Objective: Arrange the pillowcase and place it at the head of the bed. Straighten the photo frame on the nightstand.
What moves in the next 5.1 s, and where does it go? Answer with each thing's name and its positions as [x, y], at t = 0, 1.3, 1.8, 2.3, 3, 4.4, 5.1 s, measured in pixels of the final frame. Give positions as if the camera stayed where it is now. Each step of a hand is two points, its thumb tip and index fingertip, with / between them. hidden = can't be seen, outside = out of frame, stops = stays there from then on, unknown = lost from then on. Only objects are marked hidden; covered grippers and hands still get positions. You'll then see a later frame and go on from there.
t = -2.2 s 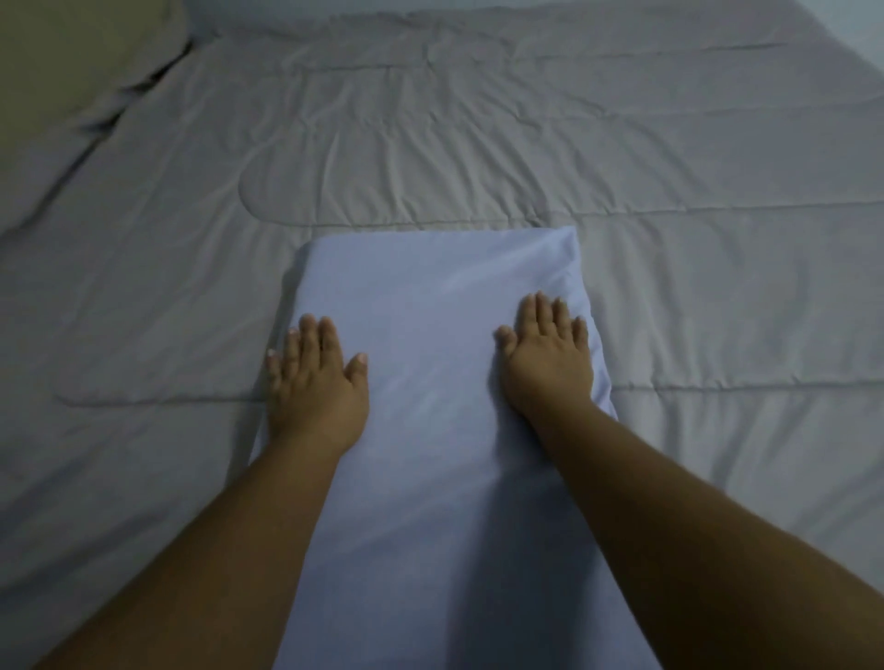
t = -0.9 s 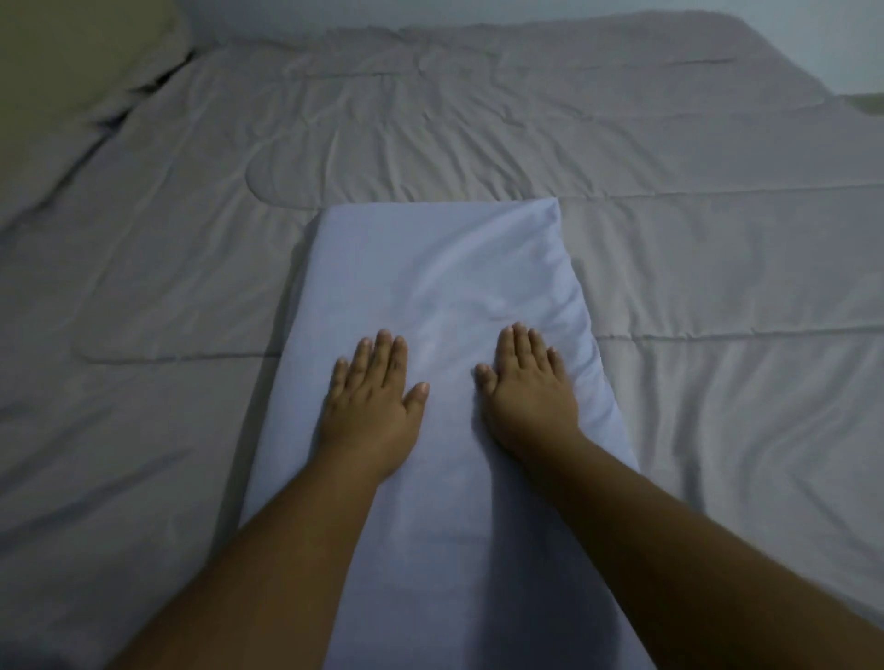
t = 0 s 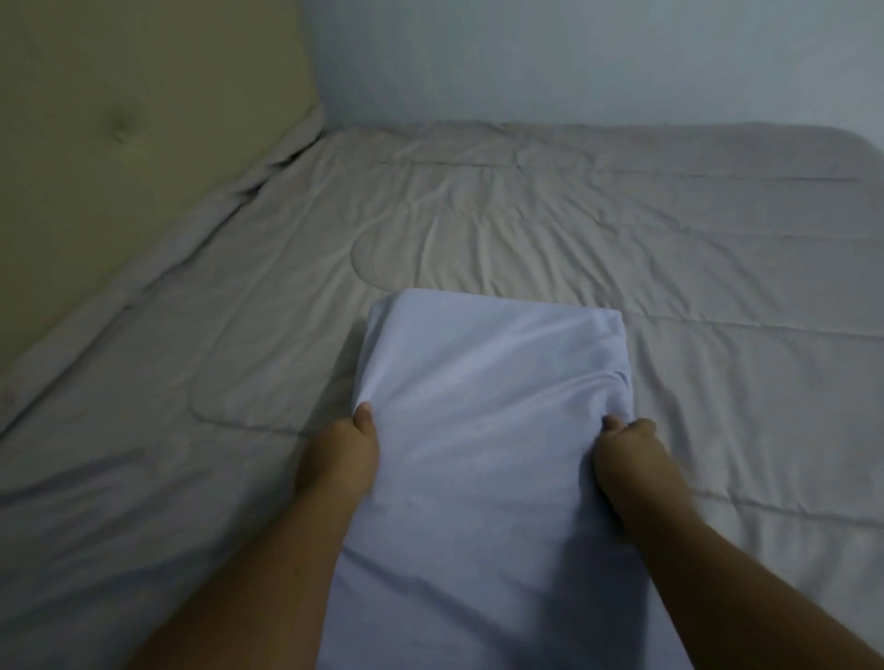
pillow in lavender pillowcase: [495, 490] outside outside outside outside hidden hidden
left hand: [358, 397]/[347, 435] outside outside outside unknown
right hand: [618, 413]/[626, 441] [162, 349]/[192, 359] [115, 342]/[154, 324] outside unknown

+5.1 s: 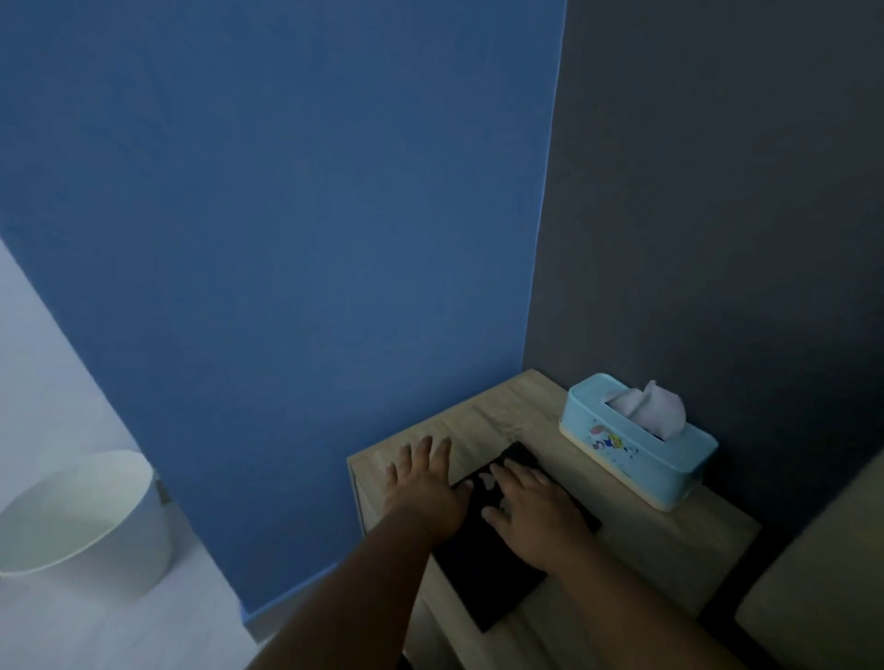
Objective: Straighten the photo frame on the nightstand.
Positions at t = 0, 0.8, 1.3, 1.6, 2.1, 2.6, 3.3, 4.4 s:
black-backed photo frame: [503, 536] [506, 529] [489, 490] [476, 455] [490, 424] [473, 421] [476, 428] [505, 408]
left hand: [470, 475]/[445, 430] [469, 515]/[444, 482] [440, 449]/[421, 444] [448, 420]/[436, 408] [472, 395]/[470, 374] [486, 445]/[477, 404] [451, 420]/[447, 394] [534, 446]/[520, 365]
right hand: [483, 502]/[491, 456] [506, 599]/[482, 517] [495, 521]/[494, 508] [489, 481]/[483, 477] [508, 435]/[502, 453] [461, 415]/[464, 389] [497, 456]/[510, 409] [535, 370]/[509, 378]

